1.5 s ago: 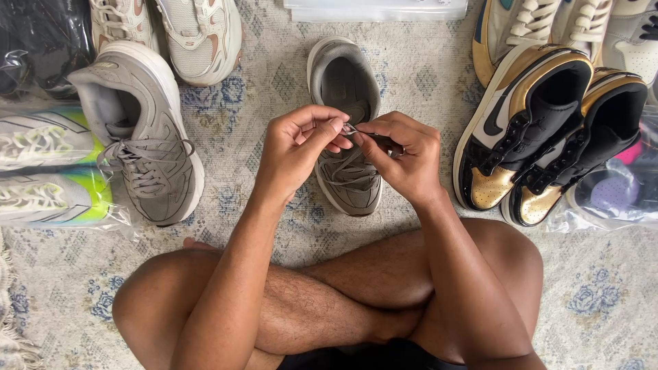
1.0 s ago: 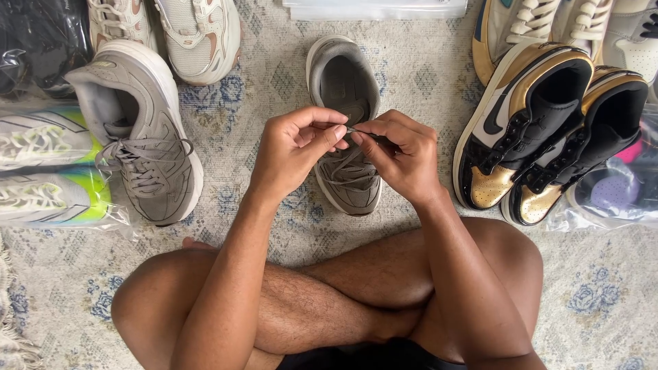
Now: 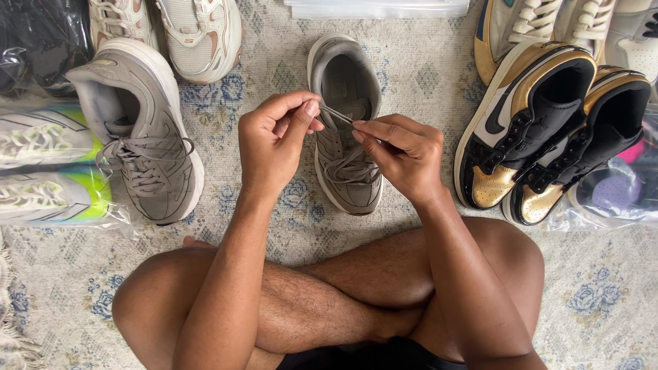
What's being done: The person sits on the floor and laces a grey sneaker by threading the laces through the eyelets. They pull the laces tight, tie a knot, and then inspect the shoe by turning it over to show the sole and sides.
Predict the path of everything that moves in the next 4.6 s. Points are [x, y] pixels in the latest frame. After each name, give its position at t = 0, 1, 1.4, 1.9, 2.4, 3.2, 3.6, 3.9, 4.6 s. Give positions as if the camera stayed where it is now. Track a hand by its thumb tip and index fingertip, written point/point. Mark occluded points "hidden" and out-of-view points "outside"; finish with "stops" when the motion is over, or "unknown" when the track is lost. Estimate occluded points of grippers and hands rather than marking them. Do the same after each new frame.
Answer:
grey shoelace: [337, 115] [307, 117] [301, 138] [325, 136] [350, 143] [290, 117] [314, 131] [333, 136] [320, 115]
left hand: [312, 104]/[316, 98] [238, 85]/[245, 78] [232, 124]/[241, 124] [281, 120]/[284, 75] [341, 134]/[349, 127] [208, 78]/[213, 69] [268, 126]/[270, 141] [324, 142]/[339, 107] [285, 92]/[296, 80]
right hand: [361, 132]/[358, 126] [366, 148]/[363, 163] [363, 152]/[361, 165] [359, 144]/[354, 157] [358, 140]/[355, 155] [356, 154]/[353, 152] [359, 145]/[357, 146] [355, 145]/[350, 147] [353, 140]/[347, 152]

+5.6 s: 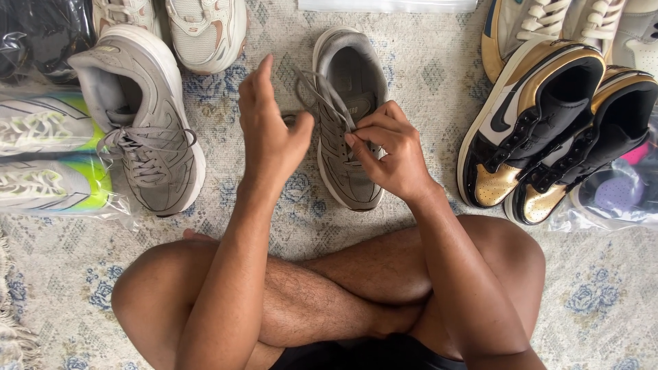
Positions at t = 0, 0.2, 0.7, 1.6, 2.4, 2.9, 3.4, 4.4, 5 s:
left hand: [302, 112]/[271, 60] [368, 180]/[297, 99] [374, 181]/[316, 125] [360, 157]/[321, 125] [357, 170]/[331, 150] [358, 150]/[360, 148] [355, 141]/[356, 149] [363, 139]/[359, 158] [362, 150]/[358, 154]
right hand: [349, 135]/[355, 142] [349, 136]/[352, 144] [350, 128]/[352, 141] [336, 148]/[341, 155] [363, 126]/[363, 135] [372, 134]/[358, 126] [374, 145]/[373, 134] [366, 143]/[373, 156] [370, 157]/[367, 152]

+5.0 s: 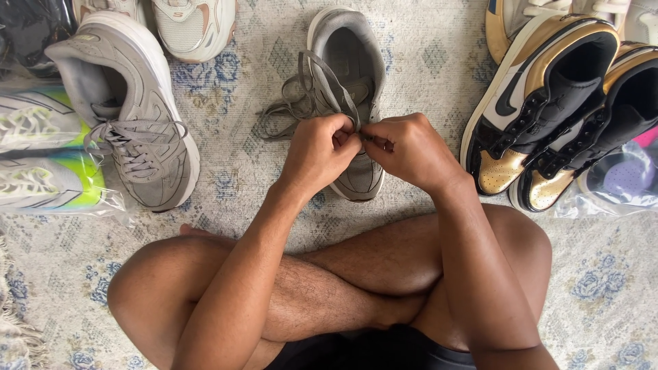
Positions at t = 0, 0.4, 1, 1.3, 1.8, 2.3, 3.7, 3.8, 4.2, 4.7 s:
grey shoelace: [324, 98] [325, 99] [326, 98] [332, 96] [350, 113] [349, 109] [323, 100] [324, 101] [323, 103] [324, 107]
left hand: [359, 138]/[355, 141] [350, 147]/[352, 143] [358, 149]/[359, 146] [347, 124]/[343, 127] [348, 101]/[353, 111] [330, 86]/[340, 86] [204, 61]/[213, 49] [190, 60]/[199, 44] [111, 58]/[121, 35] [265, 76]/[272, 67]
right hand: [368, 145]/[365, 140] [366, 144]/[366, 139] [359, 125]/[360, 120] [362, 118]/[367, 117] [363, 132]/[367, 133] [378, 132]/[385, 111] [427, 150]/[431, 150] [430, 150]/[436, 151] [438, 141]/[444, 146] [356, 131]/[360, 100]

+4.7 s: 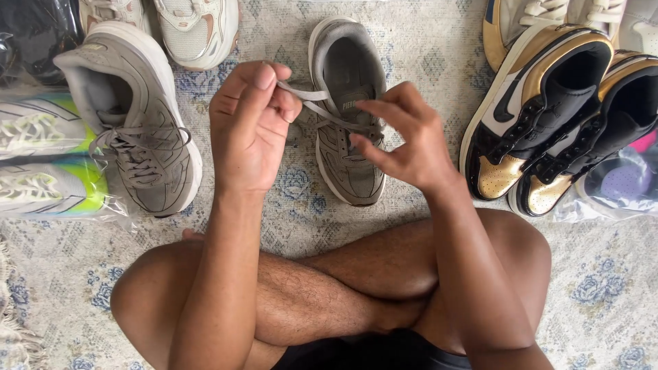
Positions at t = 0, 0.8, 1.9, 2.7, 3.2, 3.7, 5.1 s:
grey shoelace: [324, 111] [360, 104] [351, 112] [356, 114] [356, 120] stops
left hand: [267, 81]/[274, 73] [342, 119]/[345, 119] [347, 123]/[345, 119] [346, 118]/[339, 127] [359, 157]/[339, 161] [369, 152]/[351, 154] [353, 132]/[353, 138]
right hand: [355, 134]/[359, 105] [392, 125]/[382, 109] [364, 125]/[355, 108] [367, 113]/[361, 101] [367, 111]/[363, 98] [371, 112]/[364, 99] [362, 150]/[362, 140]

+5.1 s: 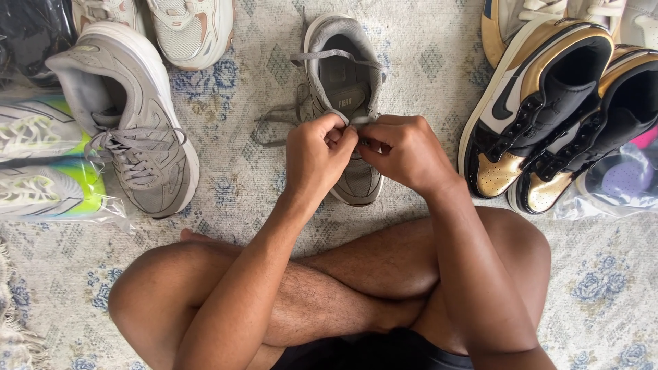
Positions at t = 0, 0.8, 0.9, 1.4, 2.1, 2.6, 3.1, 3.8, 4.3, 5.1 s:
grey shoelace: [352, 123] [351, 102] [343, 104] [340, 99] [331, 102] [324, 105] [340, 105] [330, 138] [346, 143] [353, 86]
left hand: [351, 130]/[351, 137] [349, 106]/[352, 108] [336, 97]/[343, 99] [339, 101]/[349, 108] [303, 78]/[321, 89] [274, 76]/[295, 64] [339, 149]/[344, 131] [318, 115]/[308, 135] [232, 106]/[235, 139] [354, 146]/[332, 146]
right hand: [360, 149]/[360, 139] [349, 139]/[365, 161] [352, 147]/[370, 163] [344, 141]/[357, 151] [346, 144]/[363, 138] [352, 132]/[355, 130] [361, 121]/[362, 118] [384, 134]/[399, 64] [537, 81]/[553, 48] [360, 102]/[370, 69]

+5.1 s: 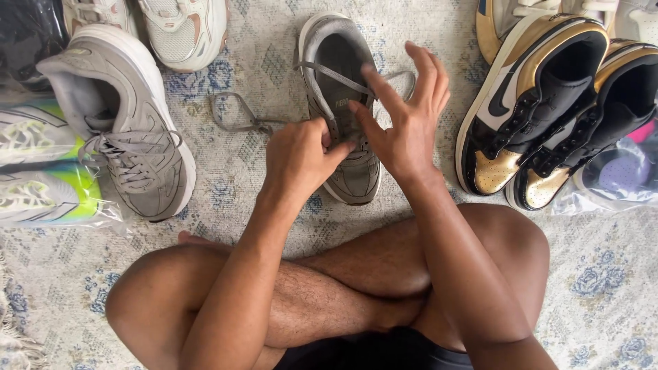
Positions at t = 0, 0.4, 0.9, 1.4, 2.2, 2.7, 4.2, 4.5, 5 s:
grey shoelace: [344, 87] [383, 72] [377, 127] [341, 151] stops
left hand: [348, 147]/[326, 147] [338, 152]/[327, 151] [340, 151]/[325, 157] [306, 97]/[297, 77] [346, 105]/[338, 100] [340, 130]/[335, 110] [348, 171]/[344, 169] [350, 161]/[346, 159] [347, 168]/[340, 164]
right hand: [353, 103]/[361, 71] [445, 85]/[441, 107] [398, 84]/[384, 118] [362, 100]/[381, 67] [370, 109]/[361, 70] [370, 122]/[366, 108] [369, 171]/[366, 166] [373, 151]/[374, 154] [371, 170]/[373, 161]

